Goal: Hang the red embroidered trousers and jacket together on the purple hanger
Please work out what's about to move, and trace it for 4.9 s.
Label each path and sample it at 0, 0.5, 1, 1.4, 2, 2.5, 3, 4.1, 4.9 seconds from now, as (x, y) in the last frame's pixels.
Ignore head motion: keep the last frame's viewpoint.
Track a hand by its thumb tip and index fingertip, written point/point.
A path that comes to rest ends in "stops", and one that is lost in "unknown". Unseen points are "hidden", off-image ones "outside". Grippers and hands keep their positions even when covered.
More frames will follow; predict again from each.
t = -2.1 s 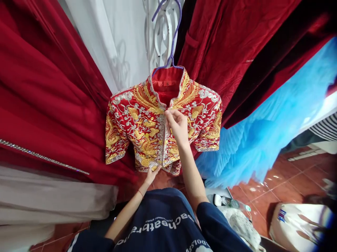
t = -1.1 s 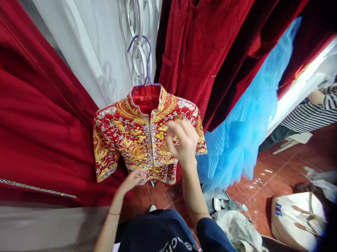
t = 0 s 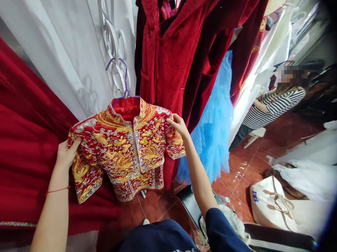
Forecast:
red and gold embroidered jacket: (132, 143) (132, 143) (134, 140) (135, 141) (135, 138) (134, 138) (134, 130) (143, 136) (149, 124)
left hand: (81, 138)/(79, 143) (73, 137)/(71, 149) (78, 145)/(77, 150) (87, 159)/(86, 156) (107, 120)/(100, 114) (112, 121)/(102, 126) (87, 142)/(75, 130) (146, 161)/(148, 163) (130, 118)/(133, 129)
right hand: (167, 119)/(169, 119) (168, 117)/(174, 123) (172, 120)/(173, 124) (172, 126)/(172, 128) (148, 111)/(154, 110) (147, 108)/(155, 110) (153, 118)/(155, 107) (137, 126)/(135, 122) (142, 146)/(138, 148)

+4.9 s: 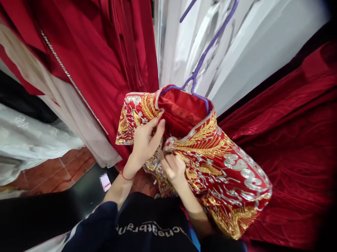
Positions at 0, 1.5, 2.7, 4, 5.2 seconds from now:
red and gold embroidered jacket: (192, 150) (180, 155) (192, 166) (198, 175) (219, 188)
red embroidered drawstring trousers: (164, 185) (164, 185) (164, 185) (164, 185) (152, 147)
left hand: (165, 121)/(157, 134) (122, 164)/(120, 171) (116, 116)/(121, 102) unknown

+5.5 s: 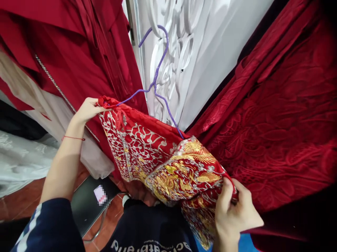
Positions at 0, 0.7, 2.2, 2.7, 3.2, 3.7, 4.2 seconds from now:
red and gold embroidered jacket: (184, 175) (154, 235) outside outside outside outside outside
red embroidered drawstring trousers: (138, 146) (146, 157) (12, 192) stops
left hand: (112, 109)/(109, 105) (111, 108)/(110, 101) outside unknown
right hand: (228, 178)/(232, 177) outside unknown

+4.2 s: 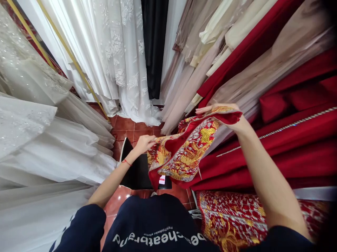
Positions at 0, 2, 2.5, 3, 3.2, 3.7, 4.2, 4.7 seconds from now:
red and gold embroidered jacket: (184, 147) (119, 172) (114, 170) (122, 177) (125, 176) (124, 176) (131, 175) (148, 191)
left hand: (158, 142)/(157, 144) (106, 170)/(111, 171) (108, 176)/(110, 176) (95, 180)/(92, 180) (119, 168)/(114, 163) (124, 168)/(120, 160) (137, 171)/(132, 160) outside/(239, 250)
right hand: (211, 117)/(204, 115) (122, 147)/(123, 139) (125, 150)/(129, 148) (115, 160)/(121, 146) (117, 160)/(120, 148) (128, 168)/(128, 156) (167, 180)/(165, 172) outside

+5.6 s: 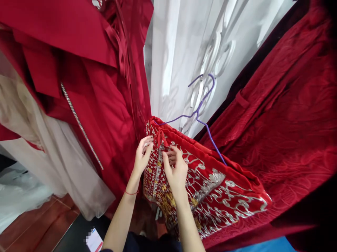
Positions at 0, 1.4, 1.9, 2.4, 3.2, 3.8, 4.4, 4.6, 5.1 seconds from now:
red embroidered drawstring trousers: (203, 185) (188, 173) (197, 173) (190, 161) (198, 178) (199, 177) (192, 178) (192, 182) (192, 178)
left hand: (152, 143)/(151, 137) (121, 142)/(127, 146) (158, 139)/(162, 131) (158, 142)/(162, 134) (156, 140)/(156, 139) (135, 147)/(143, 153) (134, 150)/(136, 152) (141, 164)/(143, 166) (150, 137)/(155, 130)
right hand: (164, 153)/(169, 145) (211, 163)/(202, 159) (163, 139)/(160, 134) (166, 142)/(161, 136) (163, 143)/(159, 138) (166, 168)/(165, 166) (177, 166)/(175, 166) (161, 155)/(158, 153) (159, 139)/(159, 146)

